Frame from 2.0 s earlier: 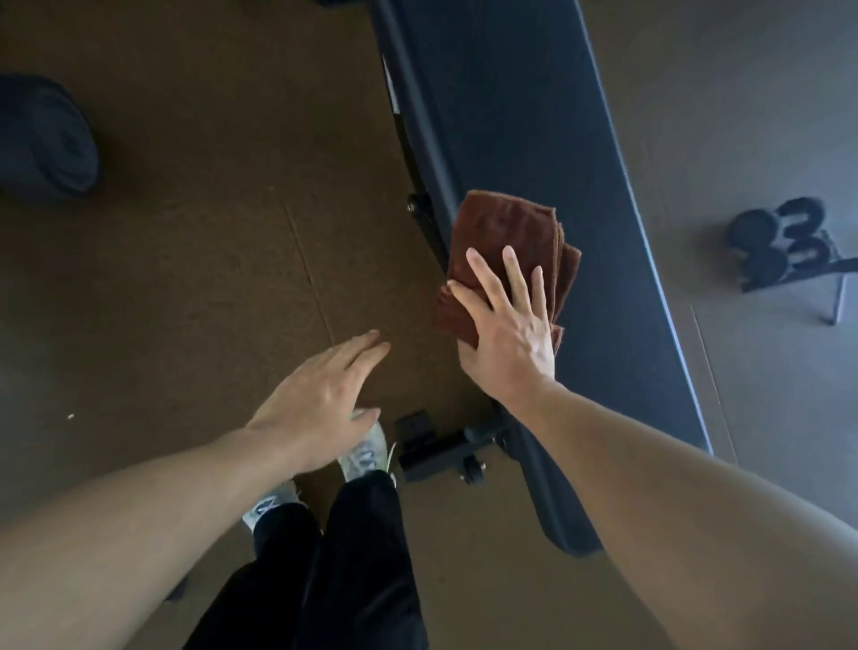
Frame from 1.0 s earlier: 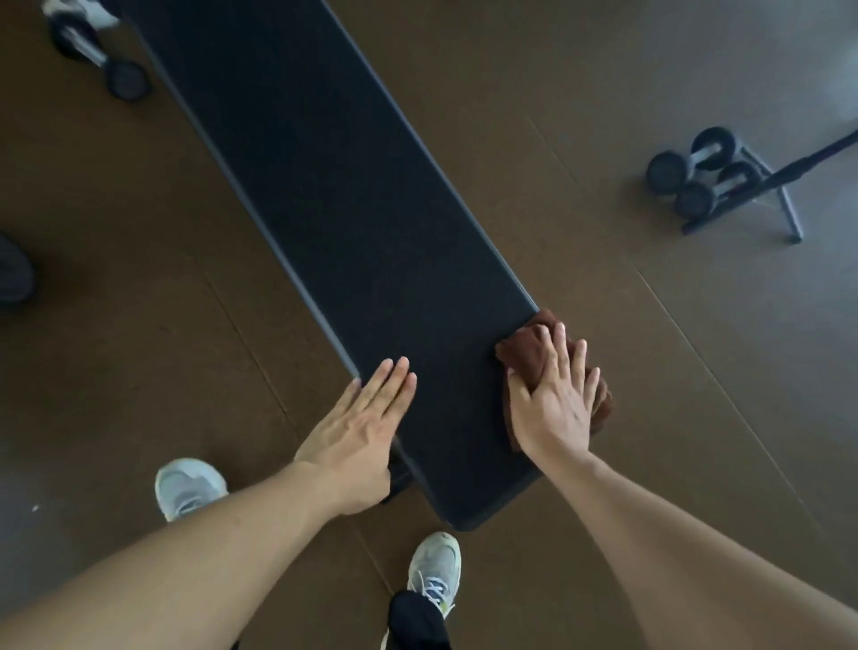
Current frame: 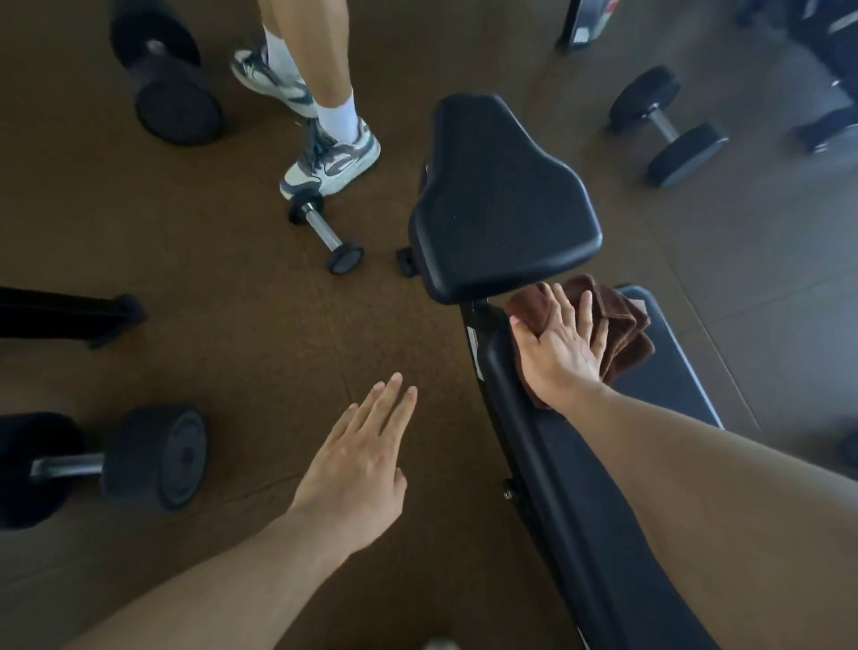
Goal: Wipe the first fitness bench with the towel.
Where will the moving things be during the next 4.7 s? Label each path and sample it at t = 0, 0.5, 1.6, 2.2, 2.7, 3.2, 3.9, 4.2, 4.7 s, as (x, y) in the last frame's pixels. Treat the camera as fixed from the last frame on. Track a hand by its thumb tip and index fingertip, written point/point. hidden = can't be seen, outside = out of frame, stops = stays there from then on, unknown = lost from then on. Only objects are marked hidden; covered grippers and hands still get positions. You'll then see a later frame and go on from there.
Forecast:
brown towel: (585, 328) (598, 201) (451, 212) (475, 102) (576, 216) (580, 168) (540, 155) (465, 91) (436, 243)
left hand: (408, 453)/(409, 370) (443, 222)/(430, 154) (370, 246)/(369, 218) (457, 141)/(458, 74) (480, 201)/(513, 93) (487, 196)/(515, 95) (478, 203)/(506, 98) (428, 249)/(396, 178) (409, 294)/(378, 223)
right hand: (519, 313)/(546, 283) (596, 179)/(618, 178) (396, 262)/(403, 214) (464, 102)/(468, 77) (584, 205)/(599, 210) (542, 161)/(564, 146) (523, 161)/(531, 154) (438, 101)/(442, 97) (418, 311)/(417, 302)

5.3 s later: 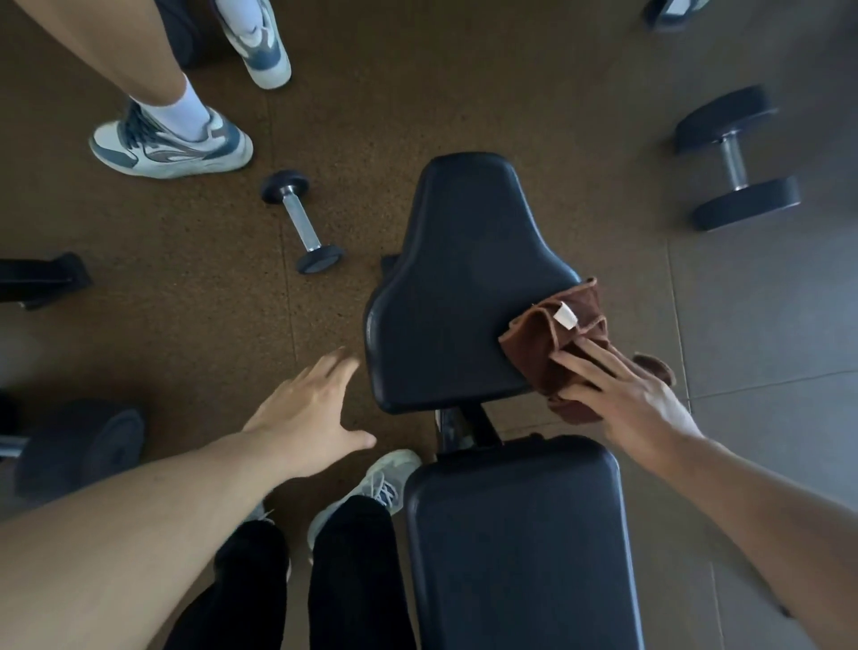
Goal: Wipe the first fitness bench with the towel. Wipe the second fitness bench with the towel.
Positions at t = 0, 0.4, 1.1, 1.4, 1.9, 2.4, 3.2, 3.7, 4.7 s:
brown towel: (570, 346) (545, 365) outside outside outside outside outside outside outside
left hand: (382, 435)/(359, 349) (350, 482)/(345, 389) outside outside outside outside outside outside outside
right hand: (621, 406)/(569, 393) (504, 413)/(500, 392) outside outside outside outside outside outside outside

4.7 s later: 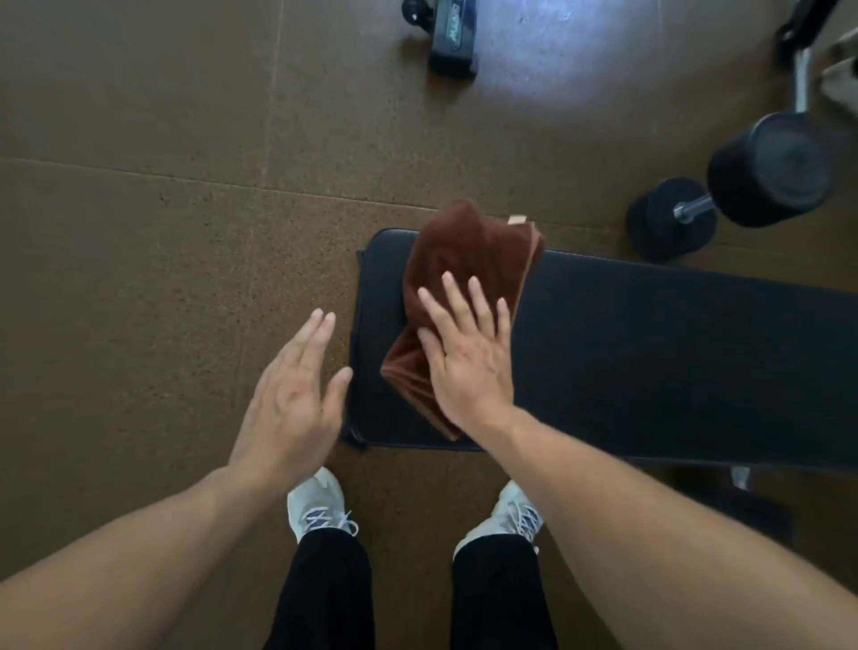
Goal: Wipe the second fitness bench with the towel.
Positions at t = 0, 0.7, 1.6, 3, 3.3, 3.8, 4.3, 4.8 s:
brown towel: (463, 298) (589, 288) (691, 303) outside outside outside outside outside
left hand: (347, 367)/(325, 307) (541, 325)/(516, 270) (700, 410)/(652, 273) outside outside outside outside outside
right hand: (428, 328)/(426, 289) (578, 275)/(583, 240) (671, 279)/(672, 257) outside outside outside outside outside

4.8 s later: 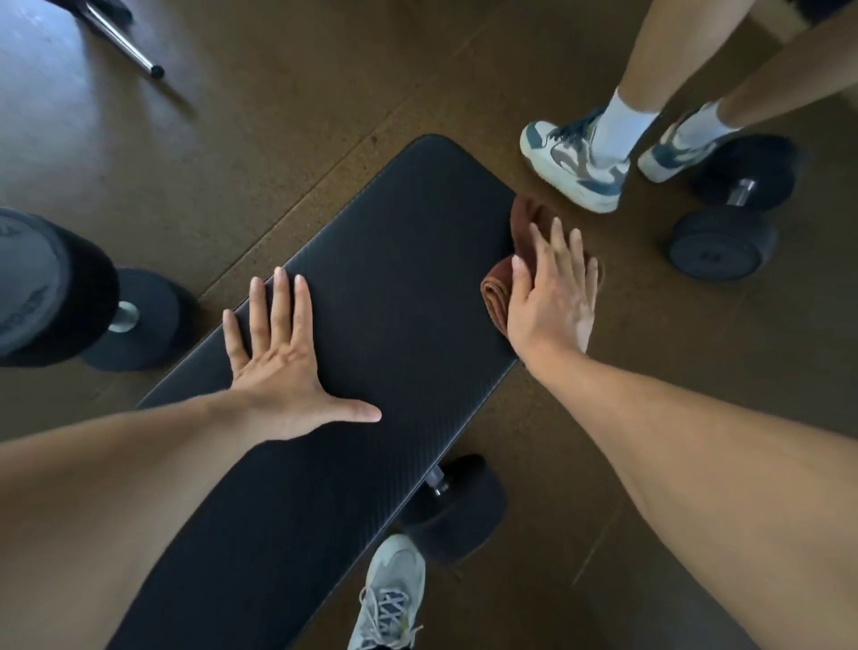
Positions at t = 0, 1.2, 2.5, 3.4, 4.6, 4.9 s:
brown towel: (534, 265) (378, 332) outside (326, 414) outside outside
left hand: (387, 414)/(295, 271) (270, 442)/(223, 377) outside outside outside outside
right hand: (521, 255)/(536, 225) (350, 363)/(364, 308) outside (305, 462)/(324, 403) outside outside

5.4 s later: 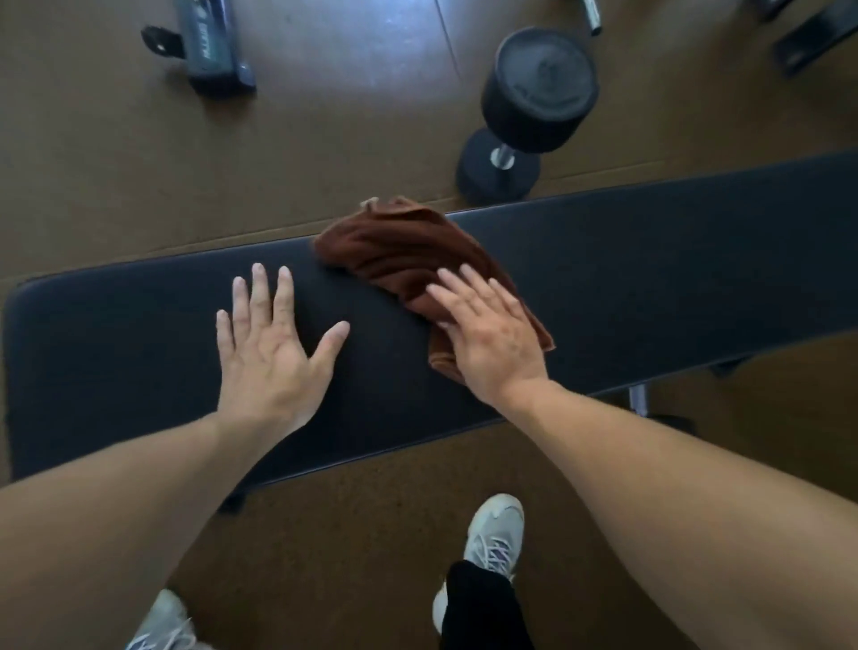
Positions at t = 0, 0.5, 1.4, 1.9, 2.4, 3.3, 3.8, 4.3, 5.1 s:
brown towel: (429, 268) (633, 217) (103, 396) (544, 216) outside (641, 388) (157, 410) outside hidden
left hand: (348, 321)/(281, 268) (421, 346)/(302, 269) (24, 510)/outside (551, 300)/(495, 258) (810, 281)/(752, 209) (442, 479)/(439, 405) (92, 616)/(20, 547) outside unknown
right hand: (448, 319)/(435, 286) (576, 210)/(616, 183) (139, 507)/(96, 475) (547, 268)/(526, 236) outside (558, 404)/(586, 370) (146, 528)/(88, 478) outside unknown

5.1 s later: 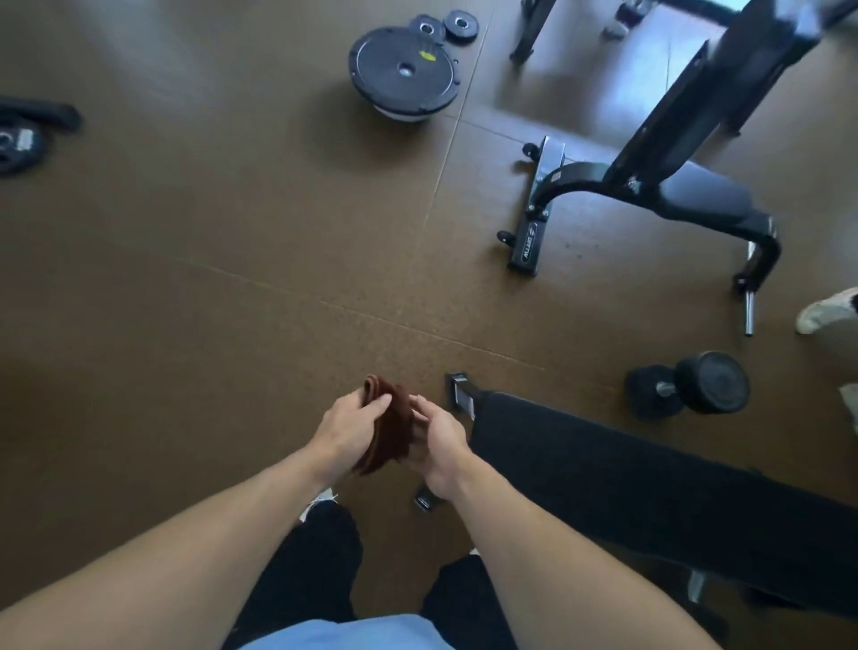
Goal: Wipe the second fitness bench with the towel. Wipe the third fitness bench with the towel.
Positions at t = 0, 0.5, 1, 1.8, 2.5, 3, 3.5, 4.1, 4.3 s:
brown towel: (389, 425) (355, 308) (492, 230) (668, 111) (836, 43) (779, 19) (743, 64) (726, 65) (757, 30)
left hand: (390, 393)/(394, 395) (334, 273)/(355, 289) (437, 202)/(430, 217) (690, 80)/(690, 75) outside outside outside outside outside
right hand: (417, 399)/(397, 405) (392, 299)/(354, 333) (488, 219)/(497, 211) (665, 115)/(686, 120) (839, 33)/(841, 39) outside/(796, 3) (758, 38)/(722, 67) (742, 39)/(713, 64) (769, 6)/(742, 18)

